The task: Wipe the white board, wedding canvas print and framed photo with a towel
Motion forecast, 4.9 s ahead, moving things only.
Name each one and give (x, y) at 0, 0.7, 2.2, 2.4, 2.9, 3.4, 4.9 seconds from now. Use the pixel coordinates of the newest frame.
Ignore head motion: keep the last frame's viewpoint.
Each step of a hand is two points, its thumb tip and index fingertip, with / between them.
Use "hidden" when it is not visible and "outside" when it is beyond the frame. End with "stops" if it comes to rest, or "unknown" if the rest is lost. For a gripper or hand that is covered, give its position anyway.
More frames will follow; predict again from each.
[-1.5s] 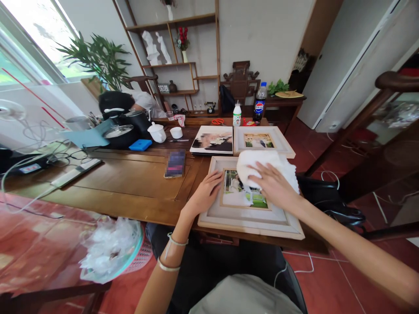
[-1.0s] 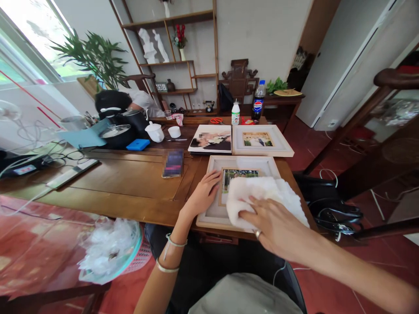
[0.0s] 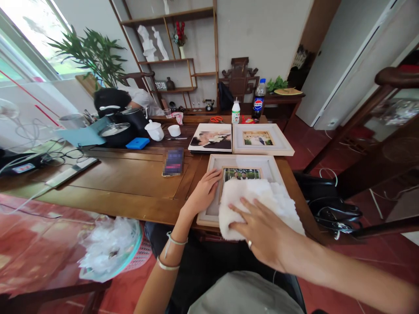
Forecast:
white towel: (257, 207) (245, 203) (277, 169) (278, 199) (272, 196) (266, 189) (268, 208)
right hand: (251, 240)/(229, 229) (229, 230)/(217, 222) (275, 183)/(260, 182) (277, 221)/(255, 217) (277, 219)/(252, 211) (272, 215)/(248, 210) (279, 232)/(254, 234)

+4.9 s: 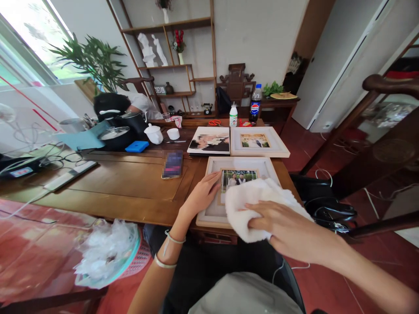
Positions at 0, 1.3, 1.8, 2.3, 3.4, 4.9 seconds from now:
white towel: (263, 207) (267, 165) (269, 206) (252, 205) (241, 159) (272, 173)
right hand: (274, 229)/(250, 232) (269, 180)/(254, 174) (263, 231)/(245, 224) (234, 227)/(227, 222) (240, 169)/(225, 167) (271, 190)/(255, 184)

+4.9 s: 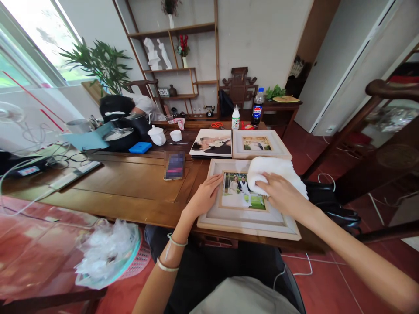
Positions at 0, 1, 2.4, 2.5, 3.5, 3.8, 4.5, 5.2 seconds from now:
white towel: (275, 177) (263, 185) (256, 218) (255, 217) (257, 214) (251, 198) (293, 207) (236, 164)
right hand: (274, 193)/(257, 188) (260, 204)/(244, 197) (265, 250)/(238, 237) (263, 251)/(237, 237) (257, 242)/(232, 232) (245, 223)/(226, 215) (287, 229)/(264, 226) (238, 177)/(224, 174)

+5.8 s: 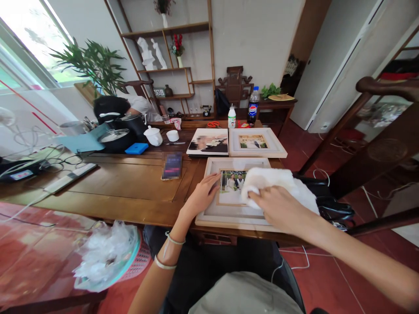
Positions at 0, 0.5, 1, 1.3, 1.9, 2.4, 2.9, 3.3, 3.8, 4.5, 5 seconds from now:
white towel: (276, 189) (268, 169) (276, 206) (269, 173) (264, 188) (241, 200) (282, 200) (270, 174) (265, 175) (256, 169) (252, 190)
right hand: (268, 205)/(252, 199) (268, 184)/(252, 178) (276, 226)/(252, 217) (271, 191)/(253, 180) (264, 209)/(243, 201) (229, 224)/(215, 217) (289, 224)/(268, 226) (277, 191)/(258, 185) (261, 190)/(246, 185) (254, 186)/(237, 174) (254, 210)/(233, 206)

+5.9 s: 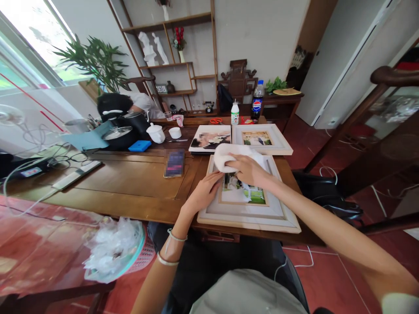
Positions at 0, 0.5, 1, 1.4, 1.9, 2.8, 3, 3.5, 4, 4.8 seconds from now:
white towel: (238, 160) (265, 159) (263, 218) (271, 160) (257, 217) (259, 187) (249, 216) (262, 156) (263, 196) (256, 171)
right hand: (240, 171)/(224, 167) (266, 170)/(249, 169) (269, 248)/(240, 236) (271, 177)/(253, 167) (260, 244)/(235, 237) (255, 208)/(237, 202) (253, 245)/(229, 239) (268, 173)/(247, 168) (261, 218)/(240, 212) (252, 187)/(235, 179)

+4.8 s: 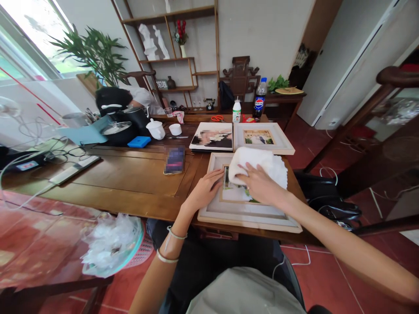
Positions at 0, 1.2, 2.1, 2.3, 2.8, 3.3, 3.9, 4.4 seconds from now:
white towel: (257, 169) (282, 187) (287, 207) (281, 181) (235, 156) (272, 159) (235, 157) (267, 159)
right hand: (253, 186)/(235, 177) (284, 207)/(263, 204) (288, 237)/(263, 220) (281, 199)/(261, 187) (233, 168)/(219, 166) (273, 171)/(257, 168) (232, 168)/(221, 168) (265, 172)/(252, 170)

